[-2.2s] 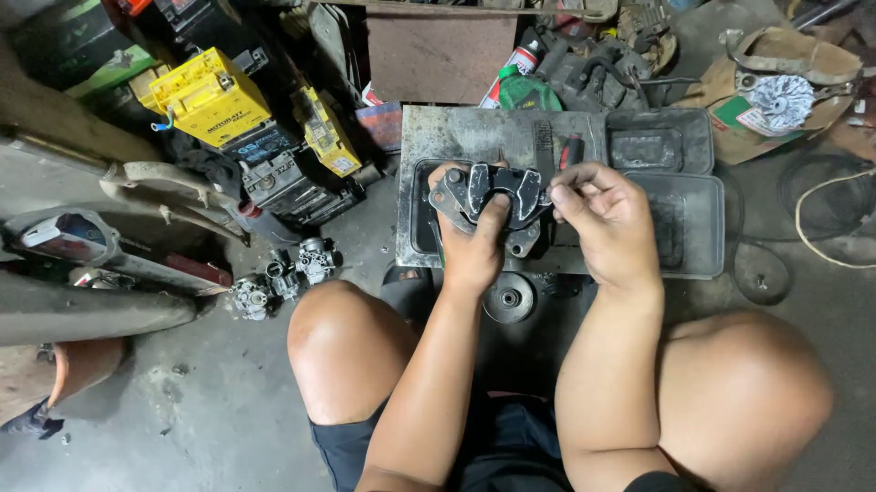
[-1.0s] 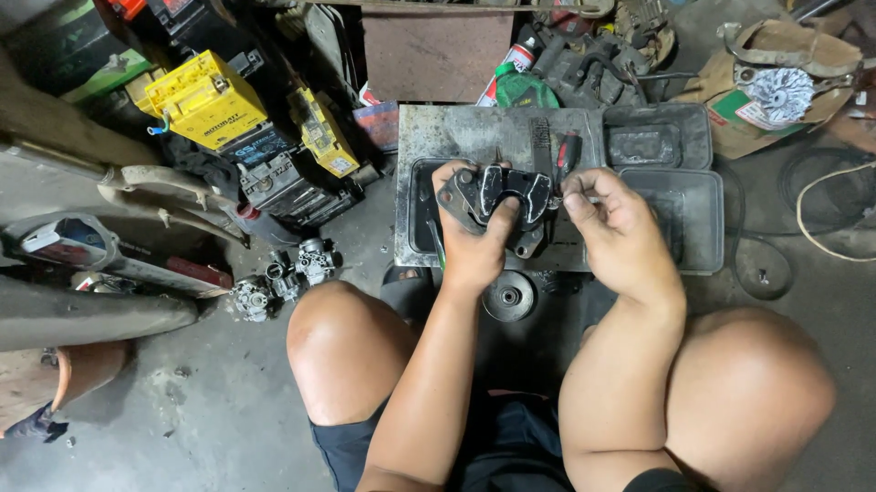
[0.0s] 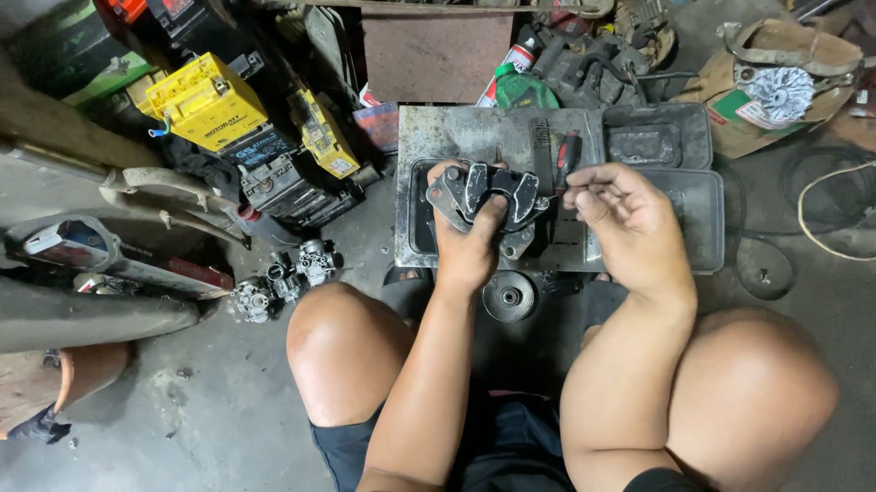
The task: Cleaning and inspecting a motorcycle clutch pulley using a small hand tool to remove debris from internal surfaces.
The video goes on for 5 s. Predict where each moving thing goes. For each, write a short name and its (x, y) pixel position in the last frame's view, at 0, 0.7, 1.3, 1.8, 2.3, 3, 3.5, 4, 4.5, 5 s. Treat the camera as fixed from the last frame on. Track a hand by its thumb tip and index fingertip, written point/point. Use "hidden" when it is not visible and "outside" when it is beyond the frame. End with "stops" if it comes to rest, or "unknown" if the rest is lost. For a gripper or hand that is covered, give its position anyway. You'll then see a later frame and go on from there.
metal rocker arm assembly: (487, 205) (488, 206) (489, 205) (490, 205) (491, 204) (487, 199) (483, 194) (503, 181) (542, 163) (557, 168)
left hand: (506, 200)/(469, 170) (507, 198)/(467, 166) (514, 187)/(470, 157) (516, 189)/(470, 156) (514, 186)/(474, 160) (494, 191)/(477, 180) (483, 181)/(467, 176) (465, 174)/(479, 161) (479, 139)/(470, 148) (503, 165)/(509, 172)
right hand: (578, 196)/(574, 182) (556, 197)/(552, 192) (556, 196)/(549, 191) (569, 190)/(557, 196) (557, 193)/(554, 196) (542, 181)/(544, 184) (567, 171)/(555, 170) (536, 214)/(540, 204) (569, 201)/(597, 168) (574, 172)/(565, 165)

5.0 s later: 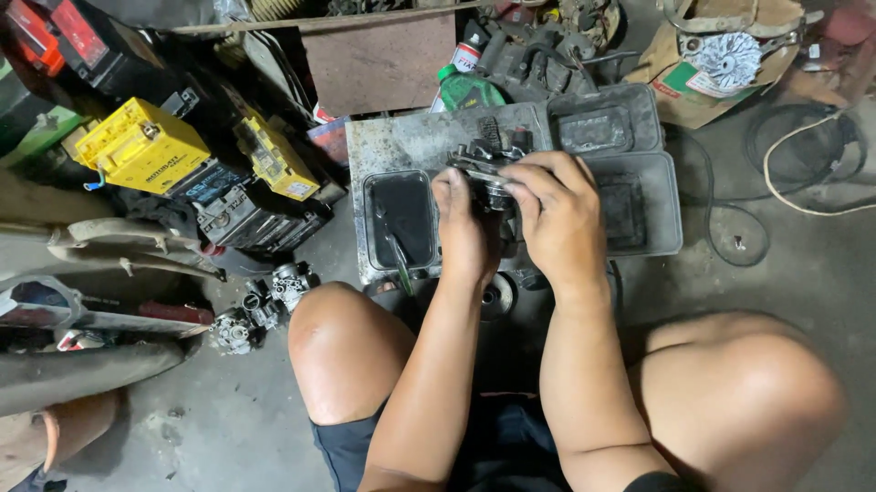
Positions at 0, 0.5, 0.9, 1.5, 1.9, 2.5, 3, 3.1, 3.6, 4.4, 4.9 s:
metal rocker arm assembly: (489, 179) (544, 168) (626, 121) (591, 130) (580, 136) (573, 134) (591, 140) stops
left hand: (444, 176)/(454, 182) (491, 163)/(510, 164) (513, 180)/(515, 170) (497, 182)/(499, 176) (495, 180)/(498, 174) (474, 184)/(479, 177) (414, 192)/(408, 196) (408, 195)/(414, 201) (409, 202)/(421, 212) (399, 205)/(410, 212) (399, 203)/(407, 208)
right hand: (508, 180)/(498, 174) (570, 142)/(563, 143) (661, 109)/(653, 95) (621, 119)/(613, 107) (607, 125)/(597, 116) (558, 134)/(563, 108) (473, 226)/(473, 226) (465, 245)/(466, 239) (452, 317)/(456, 302) (464, 306)/(476, 283) (474, 272)/(481, 280)

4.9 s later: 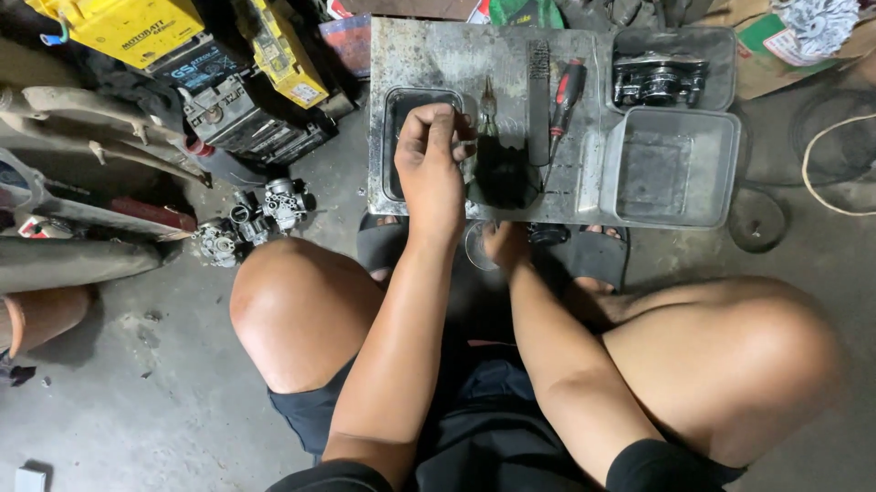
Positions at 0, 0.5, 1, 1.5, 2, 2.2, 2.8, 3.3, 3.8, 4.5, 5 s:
round metal clutch pulley: (483, 247) (483, 247) (483, 247) (483, 247) (497, 261) (504, 265) (545, 170) (551, 152) (593, 110) (557, 116) (524, 156)
left hand: (444, 111)/(452, 119) (440, 110)/(448, 118) (436, 108)/(447, 117) (429, 104)/(441, 110) (429, 104)/(439, 109) (422, 104)/(433, 110) (521, 119)/(493, 75) (546, 244)/(509, 72) (510, 175)/(510, 164) (450, 139)/(448, 119) (521, 248)/(504, 69)
right hand: (490, 216)/(495, 225) (468, 273)/(487, 226) (481, 273)/(484, 225) (478, 269)/(487, 226) (475, 277)/(504, 252) (500, 279)/(519, 261) (558, 202)/(560, 112) (577, 182)/(569, 98) (645, 138)/(617, 85) (581, 151)/(575, 69) (525, 214)/(535, 92)

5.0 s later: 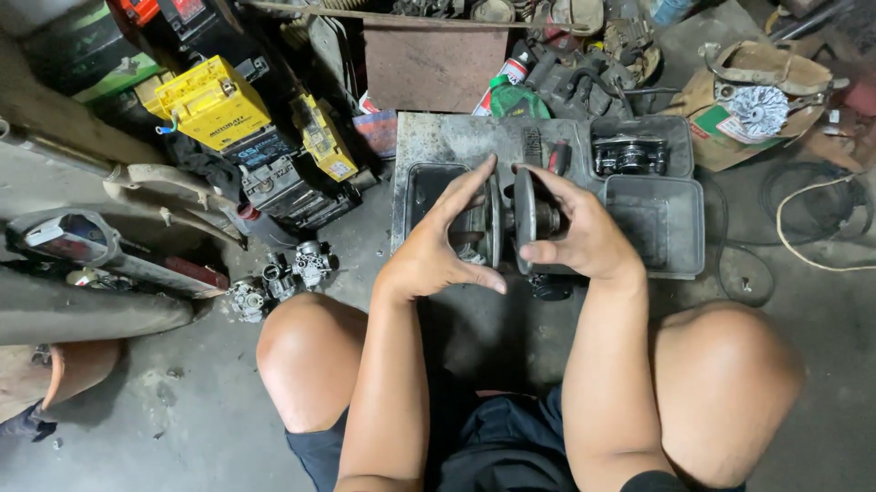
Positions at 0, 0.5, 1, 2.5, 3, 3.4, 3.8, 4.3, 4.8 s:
round metal clutch pulley: (509, 219) (508, 223) (503, 221) (483, 226) (406, 184) (382, 181) (384, 188) (385, 173) (355, 179)
green-handled toothbrush: hidden hidden hidden hidden hidden hidden hidden (476, 193) (480, 212)
left hand: (510, 290)/(492, 157) (507, 292)/(490, 160) (510, 290)/(487, 162) (438, 266)/(470, 162) (334, 228)/(410, 173) (320, 229)/(391, 172) (315, 219)/(388, 167) (324, 198)/(381, 159) (296, 214)/(353, 162)
right hand: (513, 265)/(517, 173) (516, 286)/(515, 171) (499, 285)/(507, 173) (607, 152)/(537, 144) (442, 230)/(451, 231) (431, 253)/(443, 244) (471, 228)/(478, 224) (480, 211)/(498, 213) (496, 226)/(503, 225)

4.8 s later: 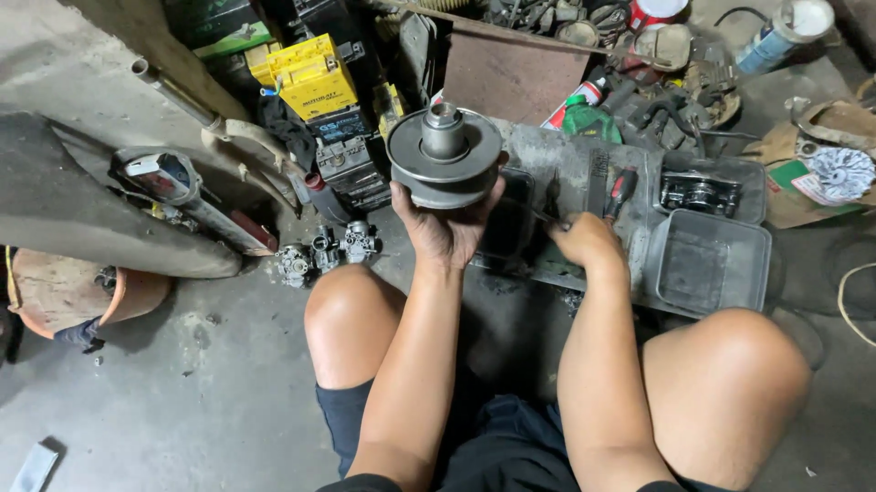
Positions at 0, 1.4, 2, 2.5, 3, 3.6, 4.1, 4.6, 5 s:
round metal clutch pulley: (443, 157) (463, 158) (476, 162) (482, 169) (456, 171) (471, 176) (492, 174) (504, 178) (519, 182)
green-handled toothbrush: (542, 216) (591, 203) hidden hidden (585, 209) (575, 187) (543, 215) (551, 224) (576, 235)
left hand: (389, 176)/(441, 142) (416, 187)/(450, 148) (416, 162)/(470, 142) (413, 162)/(468, 146) (388, 169)/(441, 150) (408, 178)/(447, 155) (425, 169)/(467, 154) (437, 171)/(477, 155) (452, 173)/(497, 156)
right hand: (556, 231)/(561, 233) (549, 205)/(563, 198) (559, 229)/(561, 222) (564, 225)/(559, 223) (572, 206)/(574, 208) (592, 206)/(580, 209) (566, 224)/(562, 228) (571, 235)/(566, 234) (596, 243)/(592, 241)

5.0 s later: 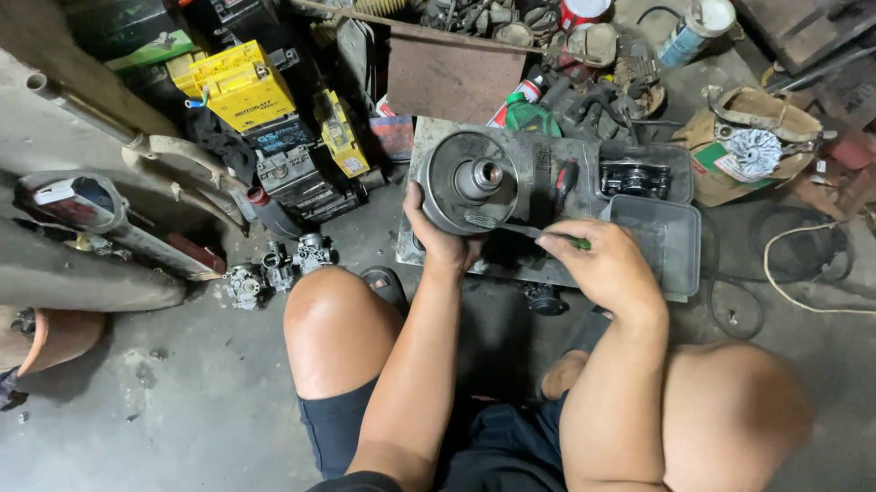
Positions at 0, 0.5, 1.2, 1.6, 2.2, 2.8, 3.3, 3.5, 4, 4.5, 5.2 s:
round metal clutch pulley: (468, 183) (461, 187) (465, 188) (445, 185) (437, 191) (439, 191) (427, 188) (430, 185) (426, 185) (437, 188) (397, 180)
green-handled toothbrush: (528, 231) (529, 229) (494, 229) (518, 223) (493, 238) (468, 214) (470, 216) (473, 215) (481, 223) (473, 230) (509, 207)
left hand: (401, 180)/(444, 159) (393, 184)/(437, 163) (401, 187)/(440, 169) (380, 186)/(420, 164) (374, 192)/(414, 174) (375, 190)/(414, 175) (365, 194)/(403, 170) (369, 196)/(403, 173) (360, 191)/(398, 165) (371, 191)/(411, 166) (340, 191)/(372, 166)
right hand: (547, 237)/(544, 234) (549, 239)/(547, 239) (512, 243)/(509, 249) (538, 236)/(535, 237) (515, 251)/(511, 254) (484, 233)/(486, 238) (492, 231)/(491, 230) (493, 231)/(495, 229) (498, 236)/(496, 235) (492, 244)/(487, 245) (523, 218)/(522, 217)

